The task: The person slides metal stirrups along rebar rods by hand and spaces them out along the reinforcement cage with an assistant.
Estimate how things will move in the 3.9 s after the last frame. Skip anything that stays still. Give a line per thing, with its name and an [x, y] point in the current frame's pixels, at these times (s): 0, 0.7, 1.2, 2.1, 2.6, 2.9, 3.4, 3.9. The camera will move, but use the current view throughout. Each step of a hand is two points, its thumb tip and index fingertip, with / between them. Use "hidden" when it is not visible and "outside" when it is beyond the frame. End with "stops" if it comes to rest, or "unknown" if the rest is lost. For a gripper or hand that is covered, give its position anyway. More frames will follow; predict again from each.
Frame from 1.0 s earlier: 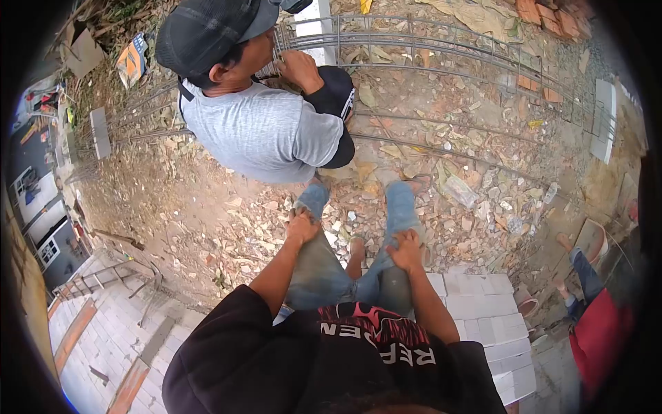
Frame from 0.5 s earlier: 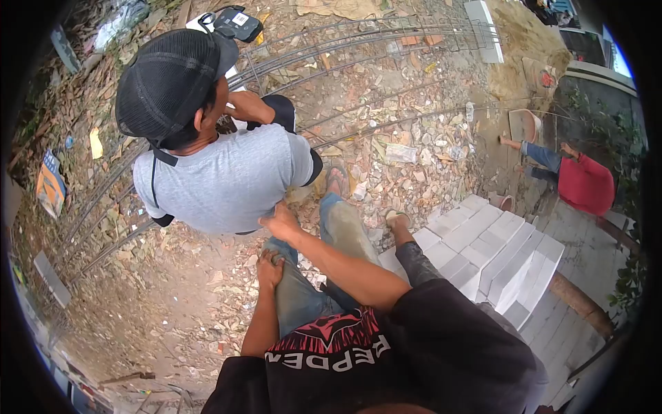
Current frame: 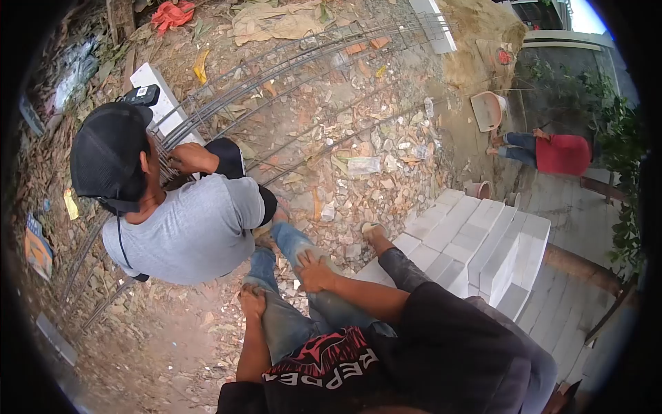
left hand: [263, 291]/[256, 285] [280, 296]/[258, 295] [336, 267]/[321, 253] [341, 64]/[335, 67] [395, 47]/[385, 42] [392, 54]/[381, 47] [396, 60]/[384, 51] [390, 20]/[384, 19]
right hand: [300, 286]/[297, 266] [311, 279]/[305, 261] [321, 256]/[317, 242] [398, 110]/[392, 113] [414, 54]/[414, 55] [405, 50]/[404, 51] stops

